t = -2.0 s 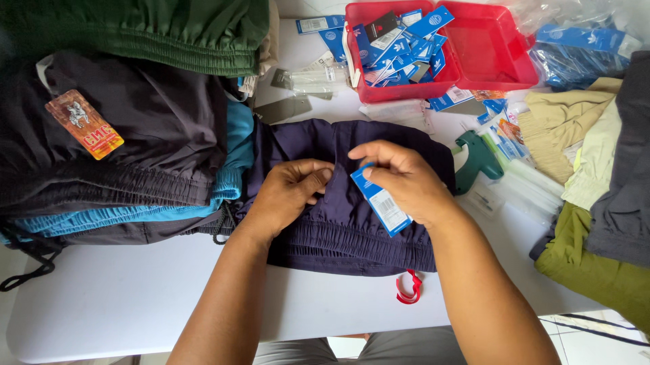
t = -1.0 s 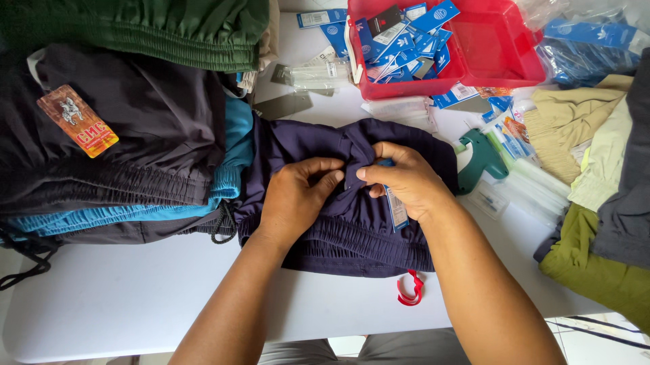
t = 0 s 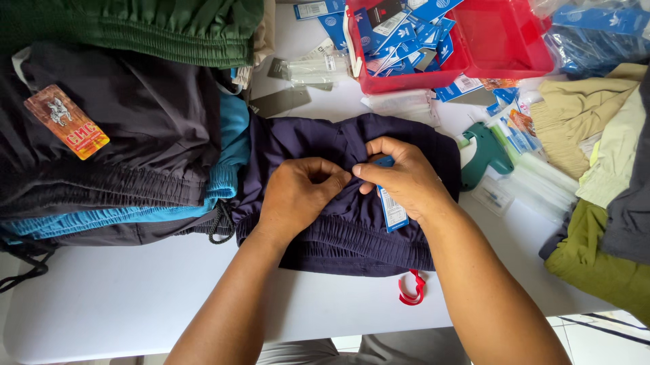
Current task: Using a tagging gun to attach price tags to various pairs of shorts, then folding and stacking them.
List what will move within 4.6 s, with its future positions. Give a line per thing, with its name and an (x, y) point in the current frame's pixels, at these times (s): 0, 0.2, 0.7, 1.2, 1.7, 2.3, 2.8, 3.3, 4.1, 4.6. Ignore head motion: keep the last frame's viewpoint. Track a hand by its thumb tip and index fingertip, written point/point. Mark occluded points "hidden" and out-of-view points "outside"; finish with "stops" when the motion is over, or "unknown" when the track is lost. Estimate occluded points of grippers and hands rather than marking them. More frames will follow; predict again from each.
blue price tag with barcode: (390, 198) (388, 198) (354, 197) (367, 200) (360, 197) (362, 197) (360, 194) (358, 191) stops
teal tagging gun: (485, 151) (485, 151) (485, 151) (485, 151) (485, 151) (473, 143) (475, 138) (353, 176) (340, 183) (335, 190)
left hand: (344, 181)/(346, 182) (347, 179)/(347, 179) (349, 179)/(350, 174) (342, 179)/(346, 170) (341, 182)/(341, 174) (343, 183)/(347, 178) (339, 180)/(344, 176) (335, 178)/(340, 164) (341, 180)/(341, 158) (338, 171)/(342, 156)
right hand: (360, 178)/(357, 165) (358, 180)/(358, 167) (359, 178)/(353, 146) (359, 183)/(357, 150) (427, 151)/(440, 140) (455, 159)/(494, 151) (485, 153)/(486, 135) (379, 199)/(373, 166) (375, 199)/(368, 162) (372, 200)/(363, 163)

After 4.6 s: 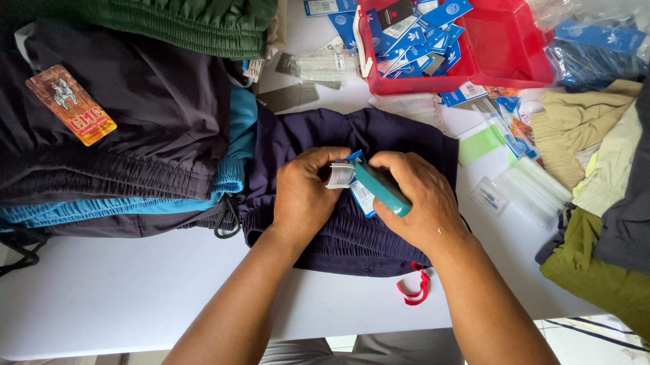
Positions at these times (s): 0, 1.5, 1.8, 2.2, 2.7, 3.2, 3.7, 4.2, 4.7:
blue price tag with barcode: (363, 190) (357, 175) (355, 175) (355, 176) (355, 185) (357, 188) (359, 188) (361, 191) (362, 195)
left hand: (348, 171)/(353, 156) (336, 162)/(337, 152) (335, 164)/(328, 138) (334, 167)/(319, 128) (335, 165)/(307, 118) (343, 169)/(300, 111) (325, 170)/(302, 112) (353, 186)/(306, 114) (357, 192)/(315, 118)
right hand: (380, 201)/(373, 164) (378, 196)/(377, 164) (375, 198)/(372, 167) (374, 197)/(370, 165) (372, 196)/(369, 165) (373, 193)/(371, 162) (369, 188)/(375, 182) (370, 187)/(380, 187) (371, 192)/(383, 194)

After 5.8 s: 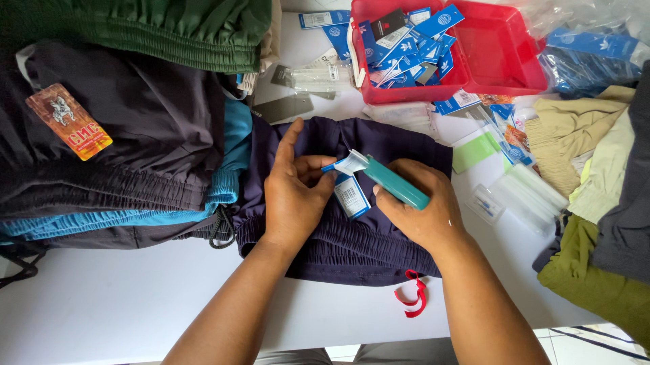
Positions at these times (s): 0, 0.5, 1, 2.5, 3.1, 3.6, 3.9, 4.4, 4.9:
navy purple shorts with red drawstring: (341, 206) (345, 209) (358, 209) (345, 222) (326, 256) (280, 272) (184, 316) (76, 351) (118, 345)
blue price tag with barcode: (349, 192) (347, 187) (347, 188) (344, 180) (296, 182) (296, 192) (228, 221) (155, 259) (146, 211)
teal tagging gun: (394, 184) (465, 146) (461, 146) (468, 157) stops
left hand: (335, 182)/(302, 128) (330, 176)/(310, 141) (283, 222)/(270, 199) (304, 266)/(298, 250) (240, 330)/(357, 269) (214, 258)/(230, 240) (135, 334)/(136, 308) outside (96, 319)/(83, 283)
right hand: (381, 188)/(386, 185) (458, 164)/(472, 143) (460, 172)/(485, 137) (425, 203)/(423, 193) (410, 232)/(395, 213) (380, 256)/(374, 246) (280, 314)/(287, 284) (210, 328)/(225, 276) (164, 326)/(163, 272)

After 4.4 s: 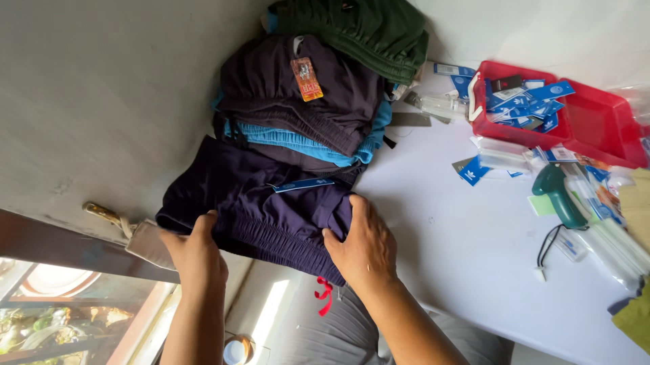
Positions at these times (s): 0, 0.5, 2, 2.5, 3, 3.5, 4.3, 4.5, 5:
navy purple shorts with red drawstring: (262, 208) (276, 221) (286, 194) (286, 194) (286, 200) (280, 199) stops
blue price tag with barcode: (303, 185) (304, 155) (304, 155) (304, 155) (304, 155) (304, 155) (304, 155) (308, 164) (275, 160)
stack of charcoal and light blue shorts with orange tag: (300, 103) (300, 103) (305, 98) (307, 87) (303, 90) (310, 99) stops
left hand: (218, 219)/(181, 218) (264, 203)/(261, 181) (282, 133)/(279, 65) (288, 129)/(306, 64) (242, 175)/(245, 145) (207, 198)/(221, 183) (288, 175)/(288, 170) (300, 177)/(290, 170) (264, 171)/(268, 159)
right hand: (328, 239)/(351, 207) (301, 225)/(309, 193) (316, 164)/(325, 107) (330, 140)/(331, 92) (326, 159)/(335, 104) (325, 227)/(326, 216) (321, 197)/(314, 197) (327, 166)/(314, 154) (322, 148)/(322, 143)

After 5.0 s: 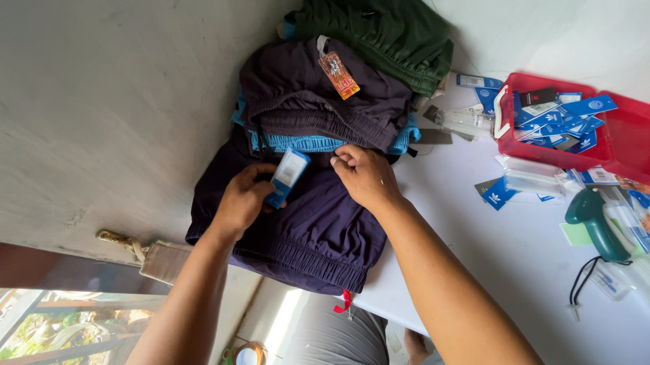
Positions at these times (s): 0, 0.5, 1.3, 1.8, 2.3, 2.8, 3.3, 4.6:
blue price tag with barcode: (286, 177) (287, 185) (298, 187) stops
dark gray shorts: hidden hidden hidden outside outside outside outside (631, 278)
left hand: (274, 190)/(280, 177) (287, 206)/(280, 172) (301, 229)/(280, 182) (309, 220)/(301, 201) (529, 254)/(537, 246) (547, 247)/(559, 247) (553, 262)/(560, 260) (511, 214)/(561, 222)
right hand: (335, 167)/(336, 160) (301, 211)/(294, 182) (302, 232)/(308, 190) (370, 233)/(372, 207) (512, 252)/(518, 249) outside outside (555, 320)/(567, 310)

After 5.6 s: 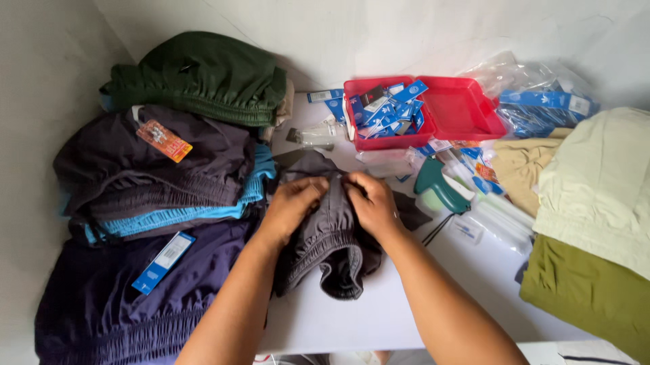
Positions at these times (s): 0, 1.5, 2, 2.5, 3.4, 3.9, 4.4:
dark gray shorts: (330, 223) (324, 206) stops
left hand: (328, 193)/(329, 189) (334, 206)/(333, 195) (335, 215)/(330, 202) (334, 209)/(332, 203) (326, 202)/(329, 204) (323, 201)/(325, 205) (334, 211)/(320, 197)
right hand: (346, 186)/(342, 188) (343, 202)/(338, 180) (351, 208)/(346, 201) (343, 210)/(342, 206) (335, 211)/(342, 199) (354, 189)/(356, 180) (344, 197)/(340, 202)

